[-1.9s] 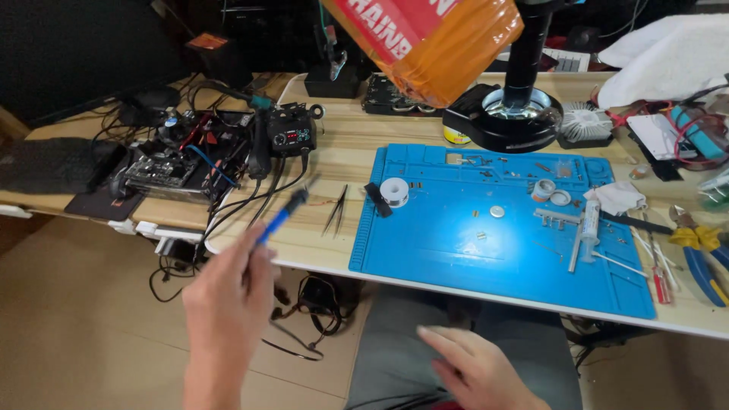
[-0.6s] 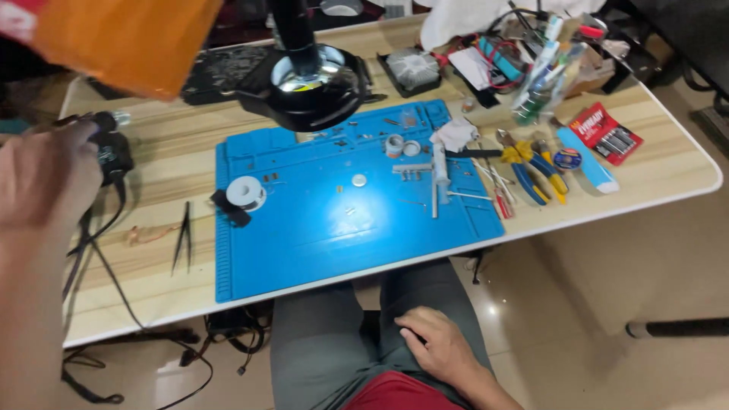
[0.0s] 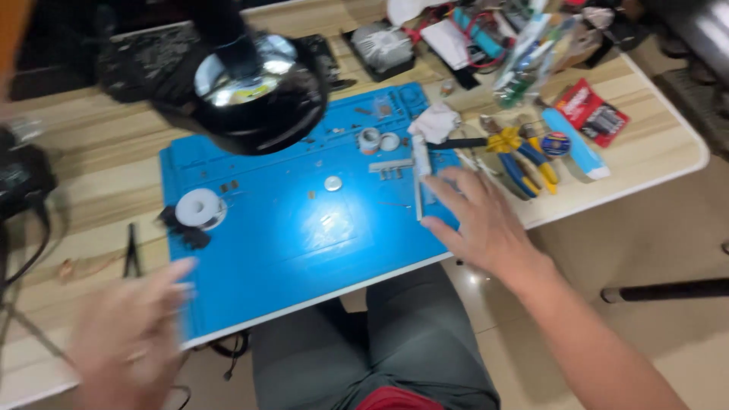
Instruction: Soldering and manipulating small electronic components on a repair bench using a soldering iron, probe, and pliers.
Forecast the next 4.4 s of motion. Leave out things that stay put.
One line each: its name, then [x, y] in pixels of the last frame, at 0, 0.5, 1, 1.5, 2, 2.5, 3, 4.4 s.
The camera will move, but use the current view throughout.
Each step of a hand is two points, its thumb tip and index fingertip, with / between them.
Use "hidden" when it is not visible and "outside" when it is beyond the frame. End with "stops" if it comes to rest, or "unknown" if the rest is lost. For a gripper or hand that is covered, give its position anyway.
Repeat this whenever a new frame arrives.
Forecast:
clear flux syringe: [421, 159] [436, 157] [375, 279] [354, 269] [344, 266] stops
left hand: [174, 290]/[192, 260] [343, 308]/[344, 297] [367, 272]/[374, 277] [344, 269]/[341, 255] [331, 263]/[328, 247] [332, 269]/[327, 257] stops
right hand: [426, 220]/[426, 178] [437, 196]/[432, 163] [381, 350]/[370, 300] [362, 320]/[351, 277] [351, 299]/[340, 265] [353, 294]/[340, 261] [356, 294]/[341, 261] [360, 295]/[342, 264]

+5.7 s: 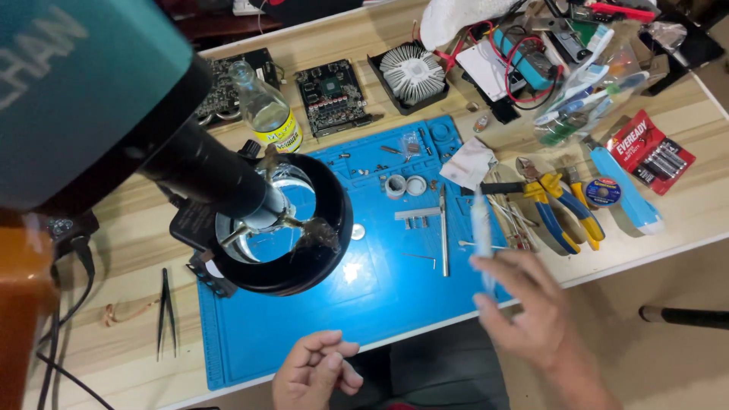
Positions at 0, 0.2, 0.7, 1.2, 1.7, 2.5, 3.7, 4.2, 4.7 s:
clear flux syringe: [482, 233] [514, 209] [480, 207] stops
copper desoldering braid: [123, 312] hidden hidden hidden [279, 376] hidden [306, 306] [276, 390] [302, 315]
left hand: [335, 353]/[338, 333] [324, 351]/[326, 331] [146, 382]/[156, 379] [125, 318]/[123, 330] [245, 331]/[252, 321] [307, 353]/[302, 346] [317, 302]/[317, 302] [259, 323]/[309, 281] [315, 317]/[317, 320]
right hand: [477, 299]/[476, 260] [500, 250]/[500, 221] [466, 349]/[453, 319] outside/[388, 406] [298, 374]/[288, 352] [314, 351]/[322, 358] [320, 296]/[318, 291] [294, 330]/[293, 340] [326, 301]/[331, 314]

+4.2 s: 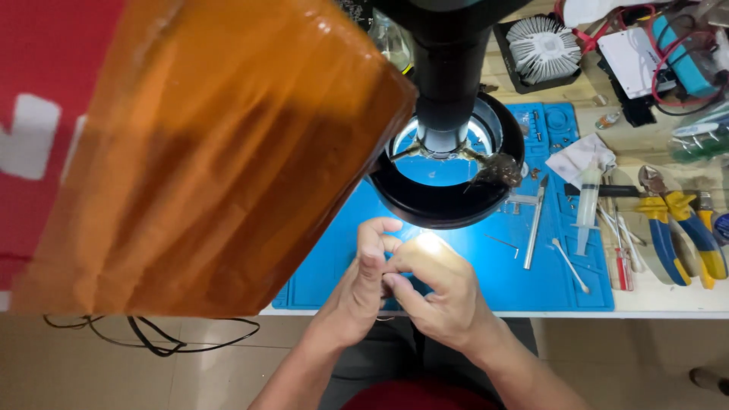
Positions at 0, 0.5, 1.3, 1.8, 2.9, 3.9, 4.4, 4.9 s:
blue-handled soldering iron: [147, 120] [147, 120] [147, 120] [147, 120] [147, 120] [147, 120] [147, 120] [248, 201]
copper desoldering braid: [385, 315] [404, 259] [403, 256] hidden [462, 276] hidden hidden hidden
yellow and blue cutting pliers: [670, 219] [670, 219] [670, 219] [688, 218] [487, 321] [547, 352] hidden hidden
left hand: [367, 253]/[400, 231] [398, 268]/[398, 270] [395, 259]/[401, 262] [406, 253]/[410, 261] [457, 272]/[460, 289] [466, 325]/[468, 333] [119, 238]/[107, 229] [129, 142]/[120, 153]
right hand: [390, 270]/[385, 279] [410, 255]/[412, 269] [558, 240]/[567, 222] [682, 246]/[704, 231] [484, 358]/[460, 336] [537, 395]/[541, 386] unknown

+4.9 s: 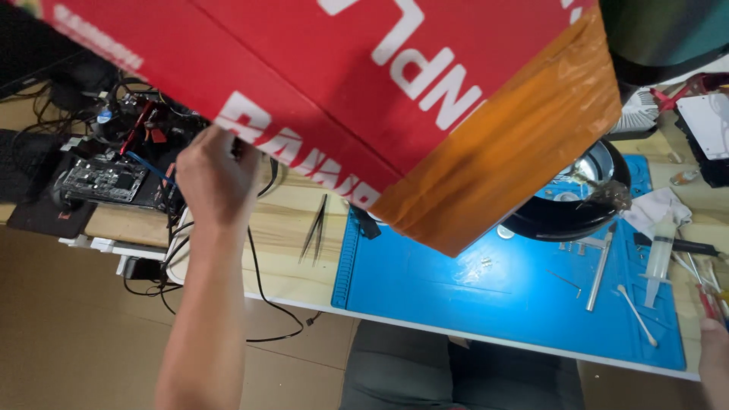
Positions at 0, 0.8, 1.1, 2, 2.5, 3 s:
blue-handled soldering iron: [345, 205] [501, 361] [559, 335] [554, 313] [550, 311] [561, 301]
copper desoldering braid: hidden hidden [475, 404] [493, 316] [492, 317] [474, 302]
left hand: [249, 138]/[241, 145] [482, 396]/outside [463, 360]/[492, 350] [478, 310]/[487, 307] [485, 311]/[484, 309] [465, 300]/[463, 316]
right hand: [702, 311]/[717, 300] outside/[473, 359] [542, 368]/[543, 352] [508, 329]/[524, 328] [502, 325]/[523, 326] [528, 310]/[526, 302]

